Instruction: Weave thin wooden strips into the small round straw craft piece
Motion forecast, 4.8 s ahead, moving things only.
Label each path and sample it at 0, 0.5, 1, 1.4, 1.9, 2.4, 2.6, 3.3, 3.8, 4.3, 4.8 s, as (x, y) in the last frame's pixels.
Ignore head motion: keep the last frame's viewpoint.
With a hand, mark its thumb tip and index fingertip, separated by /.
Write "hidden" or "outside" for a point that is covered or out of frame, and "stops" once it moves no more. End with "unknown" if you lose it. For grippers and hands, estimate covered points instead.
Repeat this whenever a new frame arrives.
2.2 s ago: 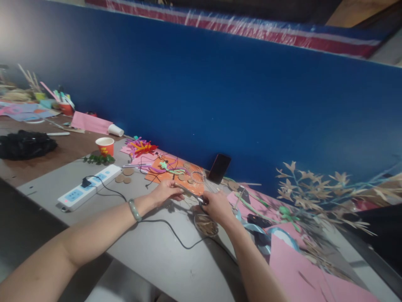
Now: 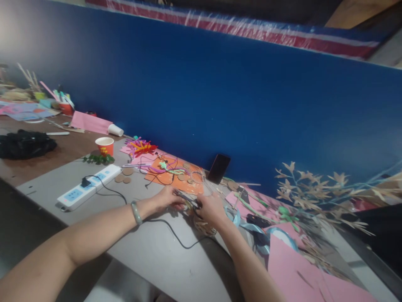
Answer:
black-handled scissors: (192, 201) (192, 202) (192, 203) (193, 204) (193, 204) (193, 204) (193, 204) (193, 205) (201, 199) (231, 187) (244, 198)
left hand: (188, 201)/(187, 201) (187, 202)/(187, 201) (187, 203)/(187, 201) (187, 204)/(186, 203) (187, 204)/(187, 203) (186, 204)/(186, 204) (186, 205)/(186, 204) (185, 204)/(185, 204) (187, 195)/(184, 195) (173, 192)/(178, 187) (174, 194)/(178, 195)
right hand: (195, 207)/(199, 207) (190, 211)/(198, 209) (192, 211)/(199, 210) (192, 212)/(200, 212) (193, 211)/(201, 212) (191, 212)/(200, 212) (191, 213)/(199, 213) (191, 214)/(202, 211) (195, 200)/(200, 200) (226, 190)/(228, 189) (239, 201)/(241, 201)

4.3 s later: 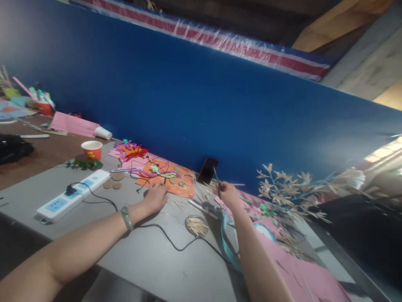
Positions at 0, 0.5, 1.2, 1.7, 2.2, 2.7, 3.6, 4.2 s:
black-handled scissors: (219, 188) (231, 197) (243, 218) (241, 218) (239, 219) (230, 232) stops
left hand: (166, 196)/(170, 190) (167, 197)/(170, 198) (166, 198)/(170, 195) (164, 198)/(170, 197) (166, 196)/(170, 197) (167, 199)/(169, 201) (168, 199)/(170, 200) (171, 198)/(173, 197)
right hand: (215, 191)/(217, 190) (227, 201)/(229, 200) (247, 226)/(252, 223) (247, 231)/(250, 229) (245, 226)/(245, 223) (217, 206)/(216, 209) (187, 198)/(184, 200) (186, 196)/(184, 198)

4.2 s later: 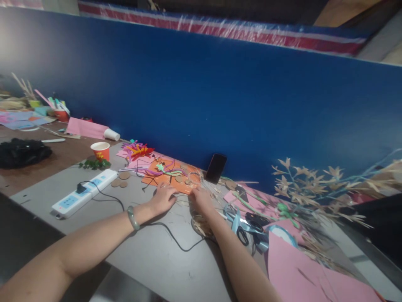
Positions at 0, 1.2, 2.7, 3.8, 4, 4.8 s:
left hand: (176, 197)/(179, 196) (183, 194)/(179, 201) (182, 196)/(179, 197) (186, 207)/(187, 192) (186, 202)/(186, 199) (183, 194)/(180, 201)
right hand: (192, 195)/(191, 197) (184, 194)/(186, 199) (192, 187)/(196, 196) (184, 189)/(182, 198) (183, 190)/(184, 202) (186, 189)/(187, 194)

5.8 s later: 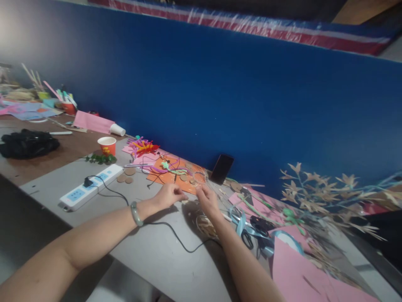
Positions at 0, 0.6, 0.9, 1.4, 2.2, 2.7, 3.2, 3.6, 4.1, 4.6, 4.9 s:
left hand: (188, 197)/(183, 199) (186, 196)/(184, 197) (186, 198)/(181, 197) (190, 197)/(187, 198) (185, 185)/(183, 188) (188, 192)/(187, 194) (187, 199)/(187, 199) (188, 201)/(188, 200) (188, 199)/(186, 201) (187, 198)/(186, 200) (188, 196)/(188, 197)
right hand: (198, 186)/(200, 196) (199, 185)/(200, 195) (198, 185)/(200, 195) (193, 189)/(195, 196) (191, 189)/(190, 192) (188, 193)/(186, 195) (187, 194)/(188, 197) (187, 194)/(189, 199) (186, 194)/(188, 199) (187, 193)/(189, 199) (189, 192)/(191, 198)

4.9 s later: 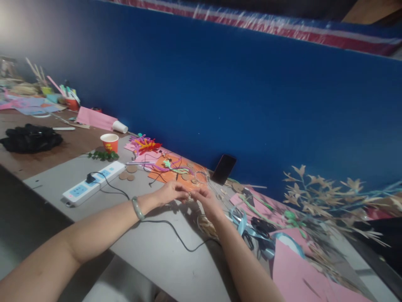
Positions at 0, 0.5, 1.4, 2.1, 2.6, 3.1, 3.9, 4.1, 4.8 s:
left hand: (190, 195)/(190, 196) (192, 192)/(189, 192) (190, 193)/(187, 193) (190, 193)/(188, 195) (189, 189)/(186, 192) (188, 187)/(186, 191) (189, 188)/(188, 192) stops
right hand: (191, 191)/(193, 197) (191, 190)/(191, 197) (190, 191)/(189, 194) (191, 191)/(191, 194) (207, 190)/(206, 195) (190, 191)/(191, 191) (194, 189)/(193, 192) (195, 188)/(194, 192) (190, 191)/(191, 194)

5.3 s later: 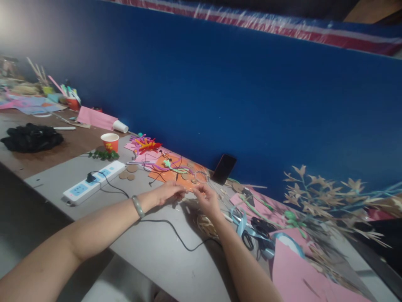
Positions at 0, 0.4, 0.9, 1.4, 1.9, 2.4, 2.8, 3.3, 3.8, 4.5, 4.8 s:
thin wooden strip: (190, 190) (190, 189) (189, 190) (187, 190) (188, 190) (188, 190) (188, 190) (188, 190) (188, 190) (189, 188) (184, 198)
left hand: (188, 189)/(186, 195) (188, 190)/(185, 193) (188, 190)/(186, 194) (189, 191)/(185, 195) (187, 189)/(184, 193) (186, 189)/(183, 193) (185, 187)/(183, 192) (189, 191)/(186, 193) (188, 192)/(184, 193) (183, 188)/(181, 190) (176, 185)/(176, 187)
right hand: (194, 188)/(195, 192) (195, 188)/(196, 191) (191, 191)/(191, 184) (191, 190)/(190, 193) (191, 190)/(191, 193) (194, 188)/(193, 191) (194, 188)/(193, 192) (190, 190)/(189, 193) (190, 190)/(190, 196) (197, 186)/(193, 190) (200, 198)/(198, 199)

